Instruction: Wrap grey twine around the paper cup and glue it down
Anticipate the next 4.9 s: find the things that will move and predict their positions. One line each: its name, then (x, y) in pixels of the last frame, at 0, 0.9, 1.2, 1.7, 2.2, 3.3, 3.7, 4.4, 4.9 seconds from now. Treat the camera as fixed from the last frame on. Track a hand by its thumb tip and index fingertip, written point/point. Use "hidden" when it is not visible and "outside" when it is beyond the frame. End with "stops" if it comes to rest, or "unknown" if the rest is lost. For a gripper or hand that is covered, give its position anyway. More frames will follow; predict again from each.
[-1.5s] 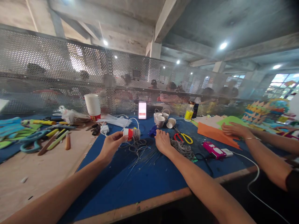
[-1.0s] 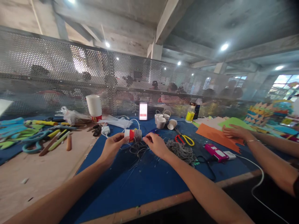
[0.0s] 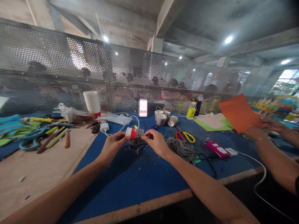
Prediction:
red and white paper cup wrapped in twine: (135, 134) (138, 141) (139, 141) (139, 141) (139, 141) (140, 142) (140, 142) (140, 144) (140, 141)
left hand: (133, 136)/(132, 137) (138, 142)/(137, 143) (137, 142)/(137, 143) (138, 142)/(137, 143) (138, 142)/(137, 143) (138, 144)/(138, 144) (138, 144)/(138, 144) (139, 144)/(138, 145) (136, 142)/(136, 142)
right hand: (142, 137)/(144, 138) (143, 133)/(145, 135) (144, 133)/(145, 135) (145, 133)/(146, 135) (145, 133)/(146, 135) (144, 135)/(146, 137) (144, 135)/(146, 137) (144, 136)/(146, 138) (147, 130)/(147, 132)

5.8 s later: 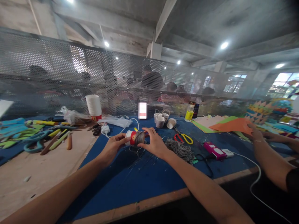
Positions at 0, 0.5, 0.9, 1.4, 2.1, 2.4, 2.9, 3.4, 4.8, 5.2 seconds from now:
red and white paper cup wrapped in twine: (135, 138) (135, 139) (131, 134) (131, 134) (130, 133) (130, 134) (129, 133) stops
blue hot glue gun: hidden hidden (151, 132) (153, 132) (151, 123) (152, 121) (146, 129) (145, 131) (144, 135) (144, 135)
left hand: (132, 138)/(131, 139) (133, 139)/(133, 140) (129, 135)/(128, 136) (129, 135)/(129, 135) (128, 135)/(127, 134) stops
right hand: (138, 144)/(142, 129) (144, 136)/(144, 138) (152, 129)/(151, 131) (154, 137)/(159, 135) (154, 127)/(154, 125) (152, 127)/(151, 128) (144, 135)/(147, 136) (142, 138)/(145, 137) (142, 140)/(148, 139) (142, 140)/(147, 139)

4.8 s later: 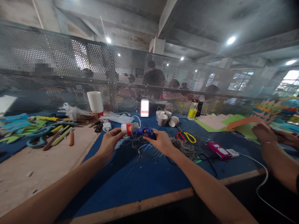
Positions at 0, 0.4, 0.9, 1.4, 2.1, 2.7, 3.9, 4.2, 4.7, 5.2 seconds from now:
blue hot glue gun: (146, 133) (146, 132) (146, 132) (146, 132) (147, 131) (147, 131) (148, 130) (147, 130) (146, 132) (150, 126)
right hand: (144, 138)/(149, 137) (144, 138)/(149, 136) (144, 138)/(149, 136) (144, 137)/(150, 136) (145, 137)/(151, 136) (145, 136)/(151, 135) (146, 135)/(151, 132) (145, 135)/(150, 133) (145, 137)/(150, 136) (147, 130)/(149, 134)

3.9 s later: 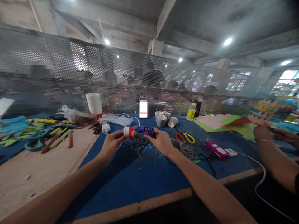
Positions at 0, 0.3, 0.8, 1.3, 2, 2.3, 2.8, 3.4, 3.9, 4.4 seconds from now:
red and white paper cup wrapped in twine: (132, 133) (131, 133) (130, 132) (130, 132) (131, 132) (131, 133) (133, 133) (133, 133) (135, 135) (138, 140)
blue hot glue gun: (147, 131) (146, 131) (145, 133) (148, 127) (153, 130) (153, 132) (155, 133) stops
left hand: (131, 135)/(130, 135) (130, 134)/(130, 134) (130, 133)/(129, 133) (128, 132)/(127, 132) (129, 133)/(128, 133) (130, 134)/(128, 133) (130, 134)/(130, 134) (131, 135)/(129, 135) (133, 137)/(133, 136) (136, 140)/(137, 141)
right hand: (145, 136)/(150, 133) (145, 136)/(149, 134) (144, 138)/(149, 137) (146, 131)/(148, 135) (159, 135)/(158, 129) (159, 136)/(156, 132) (137, 148)/(141, 139) (139, 148)/(141, 142) (146, 134)/(146, 134) (146, 132)/(147, 133)

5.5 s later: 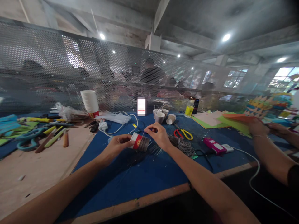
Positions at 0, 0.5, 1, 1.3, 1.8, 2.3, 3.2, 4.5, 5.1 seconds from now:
red and white paper cup wrapped in twine: (139, 142) (140, 142) (140, 143) (140, 143) (139, 142) (139, 142) (139, 142) (136, 141) (134, 137)
grey twine strand: (143, 136) (143, 136) (143, 137) (143, 136) (143, 137) (143, 137) (143, 137) (141, 143) (141, 142)
left hand: (137, 141)/(137, 142) (137, 142)/(137, 143) (137, 142)/(136, 143) (137, 142)/(137, 143) (137, 142)/(137, 141) (136, 141)/(136, 141) (135, 141)/(136, 141) (134, 138)/(133, 141) (132, 136)/(132, 137)
right hand: (145, 129)/(146, 131) (144, 130)/(146, 132) (144, 131)/(146, 133) (144, 131)/(146, 134) (144, 133)/(146, 134) (144, 134)/(145, 135) (144, 132)/(144, 134) (144, 135)/(139, 134) (144, 135)/(142, 134)

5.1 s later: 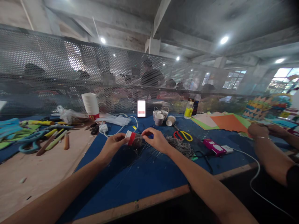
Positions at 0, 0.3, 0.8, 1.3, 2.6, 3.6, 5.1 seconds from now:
red and white paper cup wrapped in twine: (134, 139) (129, 135) (129, 135) (129, 135) (128, 135) stops
blue hot glue gun: (150, 133) (150, 133) (150, 131) (151, 127) (142, 131) (141, 133) (141, 134)
left hand: (132, 138)/(131, 139) (128, 134)/(127, 136) (128, 135)/(127, 136) (128, 134)/(126, 135) stops
right hand: (144, 137)/(142, 136) (143, 137)/(142, 138) (152, 137)/(156, 133) (153, 130)/(155, 128) (140, 137)/(142, 138) (139, 139)/(142, 137) (140, 140)/(143, 138)

